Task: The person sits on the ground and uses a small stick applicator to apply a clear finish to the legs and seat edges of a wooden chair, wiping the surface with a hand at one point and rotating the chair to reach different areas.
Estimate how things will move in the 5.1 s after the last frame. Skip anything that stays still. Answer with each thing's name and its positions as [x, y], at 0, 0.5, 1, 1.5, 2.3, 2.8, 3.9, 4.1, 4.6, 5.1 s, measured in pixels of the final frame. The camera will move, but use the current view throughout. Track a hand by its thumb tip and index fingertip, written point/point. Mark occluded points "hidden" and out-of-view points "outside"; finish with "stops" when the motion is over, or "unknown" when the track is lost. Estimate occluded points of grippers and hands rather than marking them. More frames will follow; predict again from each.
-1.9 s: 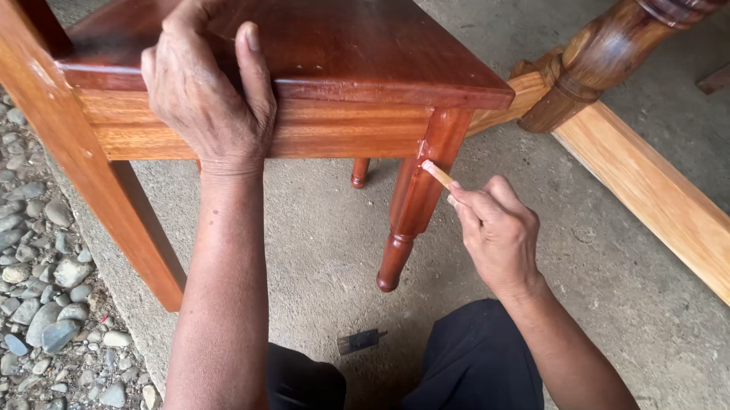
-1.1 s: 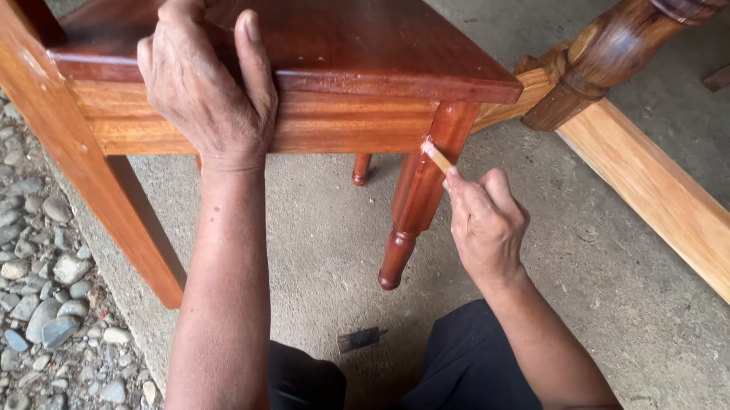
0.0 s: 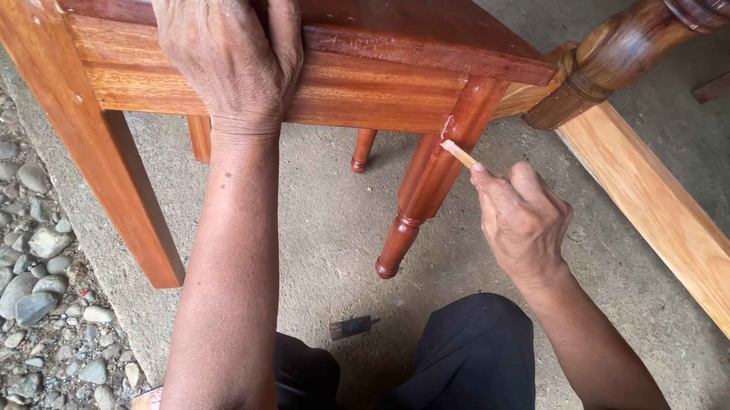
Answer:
small wooden stick applicator: [467, 159] [467, 146] [480, 140] [493, 126] [461, 183] [458, 171] [456, 175] [458, 171] [476, 162] [467, 152]
right hand: [472, 178]/[479, 174] [471, 166]/[477, 166] [435, 159]/[494, 137] [446, 145]/[496, 102] [463, 202]/[469, 180] [461, 189]/[467, 167] [459, 193]/[464, 170] [462, 189]/[467, 164] [473, 177]/[478, 162] [469, 163]/[477, 153]

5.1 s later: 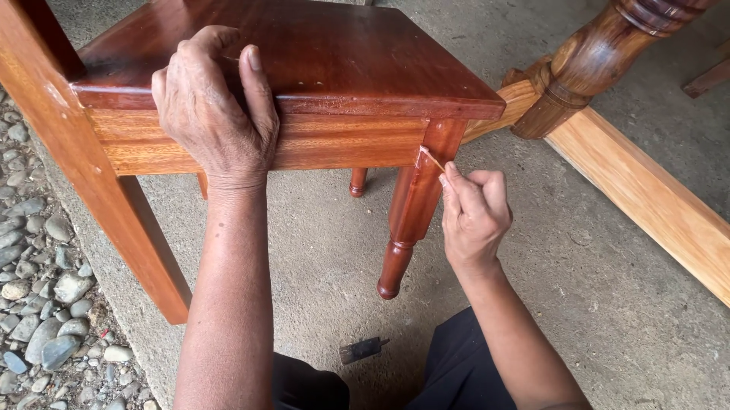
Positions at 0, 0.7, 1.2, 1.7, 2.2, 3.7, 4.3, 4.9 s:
left hand: [242, 57]/[229, 43] [252, 51]/[237, 39] [243, 59]/[231, 44] [230, 49]/[217, 34] [229, 51]/[213, 36] [235, 52]/[223, 37] [236, 44]/[218, 30] [232, 52]/[220, 39]
right hand: [444, 176]/[449, 167] [474, 168]/[458, 154] [468, 184]/[459, 167] [442, 190]/[443, 167] [440, 191]/[442, 168] [440, 175]/[444, 166] [457, 180]/[446, 163] [445, 195]/[444, 172]

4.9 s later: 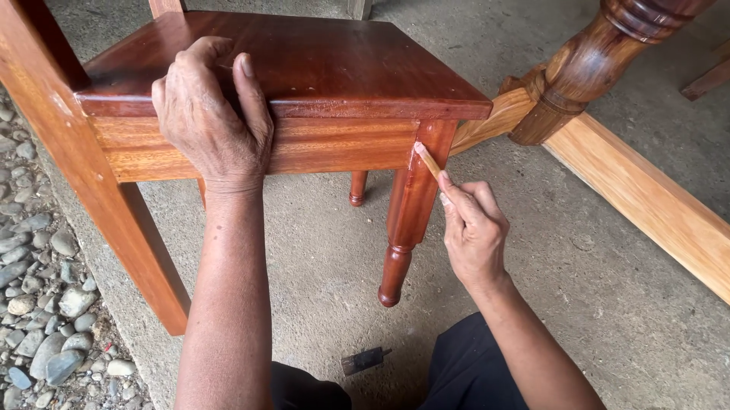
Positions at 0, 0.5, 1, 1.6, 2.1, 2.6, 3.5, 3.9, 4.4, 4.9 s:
small wooden stick applicator: [433, 166] [426, 160] [426, 168] [434, 181] [422, 174] [422, 156] [440, 175] [433, 159] stops
left hand: [234, 63]/[222, 51] [234, 62]/[220, 51] [232, 65]/[219, 54] [231, 64]/[219, 52] [231, 69]/[218, 58] [231, 69]/[219, 60] [233, 70]/[225, 69] [235, 69]/[227, 70] [238, 69]/[229, 66] [240, 72]/[233, 68]
right hand: [445, 196]/[442, 173] [434, 195]/[431, 170] [435, 199]/[432, 173] [442, 210]/[440, 187] [431, 205]/[429, 181] [430, 196]/[428, 172] [442, 197]/[445, 170] [441, 178]/[439, 159] [457, 182]/[453, 164] [454, 177]/[448, 157]

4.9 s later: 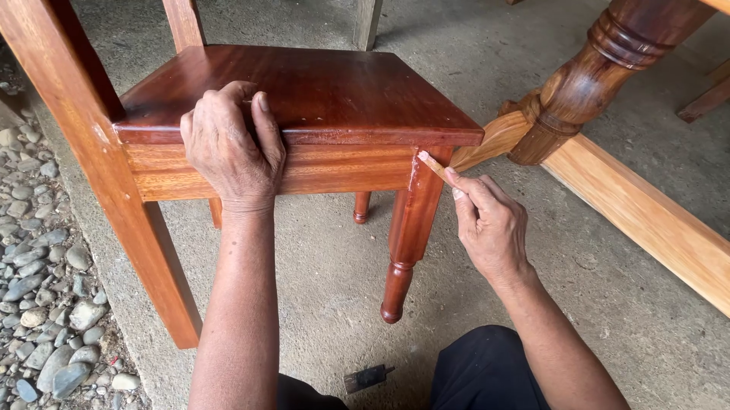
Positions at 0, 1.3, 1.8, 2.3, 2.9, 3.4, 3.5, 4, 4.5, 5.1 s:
small wooden stick applicator: [440, 172] [433, 175] [428, 174] [425, 169] [426, 169] [431, 194] [427, 187] [423, 183] [422, 203] [418, 183]
left hand: [255, 94]/[249, 90] [250, 93]/[246, 93] [240, 88]/[236, 91] [240, 88]/[234, 87] [243, 85]/[235, 87] [246, 88]/[240, 89] [245, 87]/[239, 86] [243, 90]/[236, 89] [248, 88]/[237, 90] [249, 89]/[241, 92]
right hand: [455, 190]/[450, 170] [444, 206]/[441, 183] [437, 207]/[435, 185] [435, 204]/[433, 180] [434, 198]/[434, 173] [438, 225]/[436, 204] [433, 219]/[433, 198] [432, 210]/[430, 188] [429, 232]/[428, 210] [421, 213]/[423, 189]

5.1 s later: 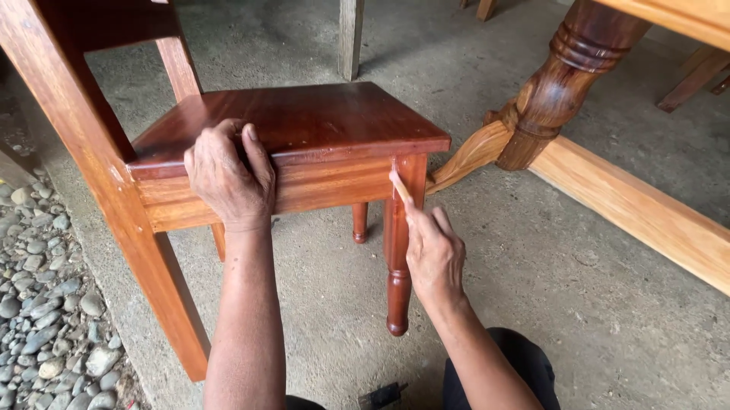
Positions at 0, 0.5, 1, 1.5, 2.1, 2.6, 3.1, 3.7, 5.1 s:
small wooden stick applicator: [404, 192] [404, 182] [408, 212] [402, 210] [406, 199] [404, 210] [414, 205] [411, 212] [410, 204]
right hand: [410, 220]/[409, 198] [411, 211]/[409, 190] [417, 237]/[414, 218] [410, 235]/[408, 216] [413, 227]/[411, 206] [414, 232]/[411, 220] [424, 231]/[421, 210] [422, 235]/[419, 216] [421, 227]/[415, 213]

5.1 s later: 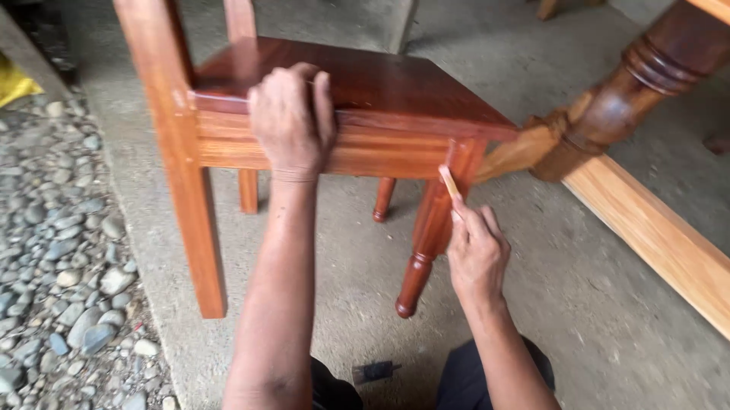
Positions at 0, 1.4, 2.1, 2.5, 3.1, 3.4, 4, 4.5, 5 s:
small wooden stick applicator: [452, 188] [575, 204] [470, 238] [452, 241] [463, 203] [497, 192] [475, 220] [461, 205] [454, 196]
left hand: [322, 71]/[312, 69] [336, 108]/[320, 97] [345, 113]/[321, 100] [339, 107]/[321, 100] [338, 106]/[324, 101] [335, 104]/[321, 101] [323, 96]/[311, 94] [319, 76]/[304, 72] [316, 79]/[307, 74]
right hand: [458, 213]/[456, 198] [544, 204]/[544, 206] [477, 226]/[478, 204] [454, 231]/[447, 193] [438, 200]/[477, 197] [476, 189]/[483, 199] [481, 222]/[485, 210] [463, 217]/[466, 201] [458, 210]/[461, 196]

